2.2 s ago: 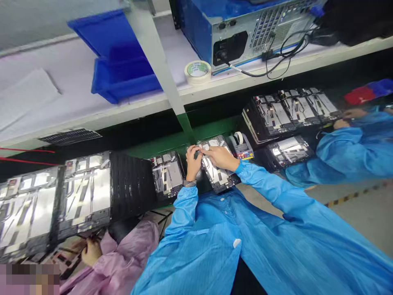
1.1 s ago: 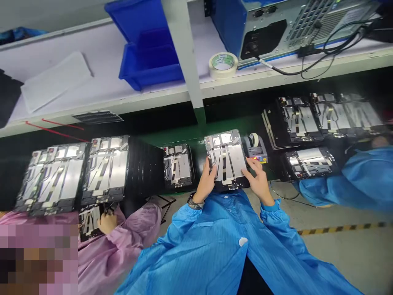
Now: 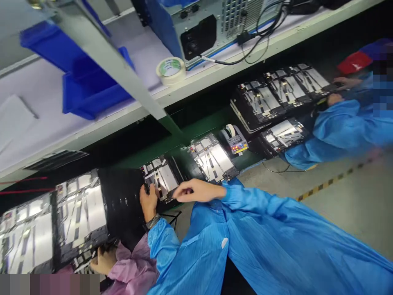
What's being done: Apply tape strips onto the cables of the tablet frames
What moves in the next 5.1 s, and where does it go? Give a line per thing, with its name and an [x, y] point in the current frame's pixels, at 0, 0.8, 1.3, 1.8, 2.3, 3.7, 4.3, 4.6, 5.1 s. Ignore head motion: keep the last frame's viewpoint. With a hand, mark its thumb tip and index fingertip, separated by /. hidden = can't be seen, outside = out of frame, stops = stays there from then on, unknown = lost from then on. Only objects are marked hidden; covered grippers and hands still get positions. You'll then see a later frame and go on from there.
small white tape strip: hidden [242, 154] [248, 156] [250, 155] [221, 112] [205, 125] [203, 122] [200, 120] [218, 116]
small white tape strip: hidden hidden hidden [243, 155] [220, 123] hidden hidden hidden hidden
left hand: [154, 183]/[148, 181] [188, 152]/[184, 146] [189, 153]/[186, 148] [215, 142]/[210, 135] [215, 141]/[208, 134] [213, 141]/[208, 134] [213, 141]/[209, 135] stops
right hand: [184, 196]/[182, 192] [242, 152]/[243, 154] [245, 154]/[247, 157] [245, 155]/[250, 156] [220, 135]/[224, 117] [216, 139]/[206, 128] [214, 142]/[204, 125] [214, 142]/[205, 122] [216, 138]/[219, 119]

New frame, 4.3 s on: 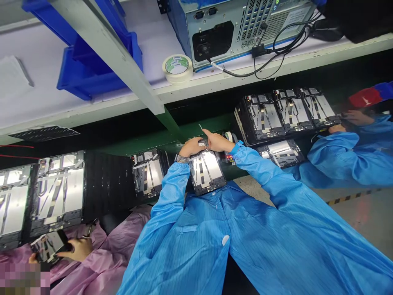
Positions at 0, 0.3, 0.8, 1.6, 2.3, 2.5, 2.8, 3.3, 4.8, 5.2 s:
small white tape strip: [201, 126] [199, 123] [217, 124] [177, 141] [177, 144] [179, 141] [186, 151] [186, 154] hidden hidden
left hand: [207, 147]/[204, 140] [208, 147]/[204, 140] [209, 149]/[204, 140] [186, 158]/[182, 152] [187, 156]/[183, 152] [187, 155]/[183, 152] [187, 155]/[183, 153] [187, 155]/[182, 152] [187, 155]/[188, 153] [189, 154]/[188, 151]
right hand: [208, 149]/[202, 130] [208, 148]/[203, 126] [210, 145]/[218, 126] [192, 151]/[181, 143] [190, 151]/[179, 146] [191, 152]/[182, 144] [193, 160]/[189, 153] [193, 162]/[187, 156] [197, 158]/[188, 155] [215, 149]/[209, 146]

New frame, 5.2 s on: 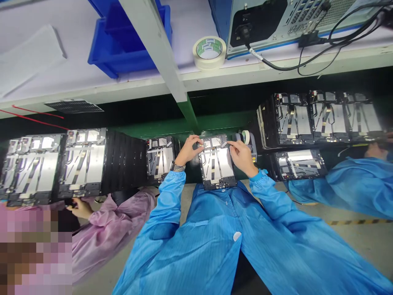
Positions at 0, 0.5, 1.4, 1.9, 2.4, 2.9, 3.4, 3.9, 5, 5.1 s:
open tablet frame with silver plate: [216, 162] [217, 163] [162, 159] [158, 160] stops
small white tape strip: hidden hidden hidden hidden [246, 164] [250, 165] [250, 166] [261, 168] [218, 128] [218, 127]
small white tape strip: hidden hidden hidden hidden hidden hidden [244, 164] [251, 169] hidden hidden
left hand: [203, 148]/[203, 145] [208, 173]/[202, 163] [149, 162]/[148, 160] [154, 164]/[148, 159] [210, 143]/[210, 138] [214, 143]/[214, 138] [228, 144]/[224, 135] [221, 144]/[220, 137] stops
right hand: [231, 148]/[226, 143] [229, 165]/[229, 157] [166, 169]/[170, 159] [243, 167]/[243, 169] [246, 165]/[248, 166] [246, 164]/[250, 167] [245, 163]/[250, 167] [251, 169]/[259, 170] [227, 144]/[220, 131] [226, 144]/[220, 130]

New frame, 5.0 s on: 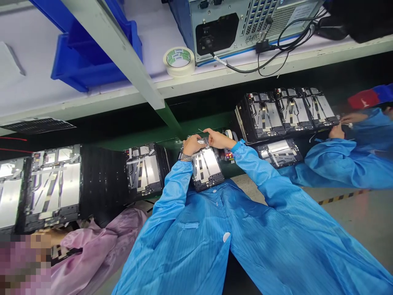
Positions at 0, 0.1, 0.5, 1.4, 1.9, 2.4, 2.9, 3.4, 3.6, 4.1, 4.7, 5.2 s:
small white tape strip: [201, 129] [200, 129] [201, 125] [213, 123] [181, 139] [177, 142] [176, 141] [186, 135] [186, 150] [187, 150] hidden hidden
left hand: [206, 145]/[202, 139] [206, 145]/[202, 139] [207, 145]/[201, 139] [206, 143]/[201, 139] [183, 152]/[180, 148] [186, 154]/[184, 151] [187, 152]/[183, 151] [188, 152]/[182, 151] [187, 153]/[182, 150] [187, 153]/[184, 148] [187, 152]/[188, 150] [188, 152]/[188, 150]
right hand: [211, 144]/[203, 132] [211, 144]/[203, 132] [207, 145]/[203, 129] [211, 139]/[213, 128] [192, 150]/[183, 140] [190, 148]/[181, 142] [191, 148]/[181, 143] [191, 149]/[188, 141] [194, 156]/[189, 151] [195, 153]/[189, 152] [196, 152]/[191, 154] [194, 157]/[188, 154]

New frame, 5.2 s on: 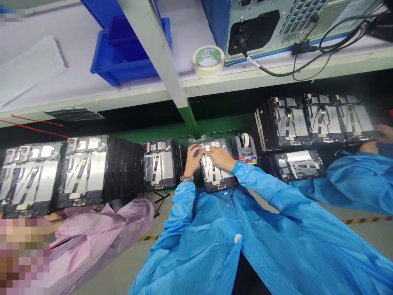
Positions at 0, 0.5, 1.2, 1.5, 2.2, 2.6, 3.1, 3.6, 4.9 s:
open tablet frame with silver plate: [217, 166] [217, 165] [213, 164] [161, 162] [157, 163] stops
small white tape strip: hidden hidden hidden hidden hidden [246, 166] [250, 167] [262, 164] [219, 124]
left hand: [203, 152]/[203, 149] [203, 151]/[203, 149] [208, 174]/[195, 162] [152, 168]/[144, 160] [147, 164]/[138, 160] [203, 147]/[203, 142] [214, 150]/[214, 145] [222, 151]/[220, 142] [221, 149]/[218, 143]
right hand: [209, 158]/[203, 154] [223, 150]/[218, 144] [225, 175]/[225, 162] [173, 180]/[175, 163] [227, 169]/[225, 171] [247, 166]/[248, 168] [245, 166]/[249, 169] [253, 167]/[259, 166] [224, 148]/[221, 126]

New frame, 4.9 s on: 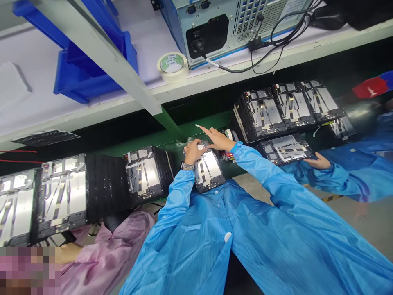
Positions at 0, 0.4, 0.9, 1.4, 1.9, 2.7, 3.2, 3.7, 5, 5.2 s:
small white tape strip: [198, 125] [203, 127] [198, 132] [201, 125] [206, 132] [179, 145] [184, 142] [188, 159] hidden hidden
left hand: [206, 149]/[202, 143] [205, 149]/[202, 143] [205, 149]/[202, 143] [205, 149]/[202, 143] [200, 146]/[196, 140] [188, 158]/[186, 156] [189, 157]/[186, 156] [188, 158]/[185, 155] [188, 158]/[189, 155] [188, 157]/[189, 155]
right hand: [208, 147]/[201, 127] [210, 144]/[205, 130] [209, 148]/[200, 134] [207, 148]/[204, 127] [206, 148]/[206, 135] [192, 154]/[180, 146] [191, 156]/[185, 146] [194, 163]/[189, 158] [196, 160]/[191, 162] [195, 162]/[189, 158]

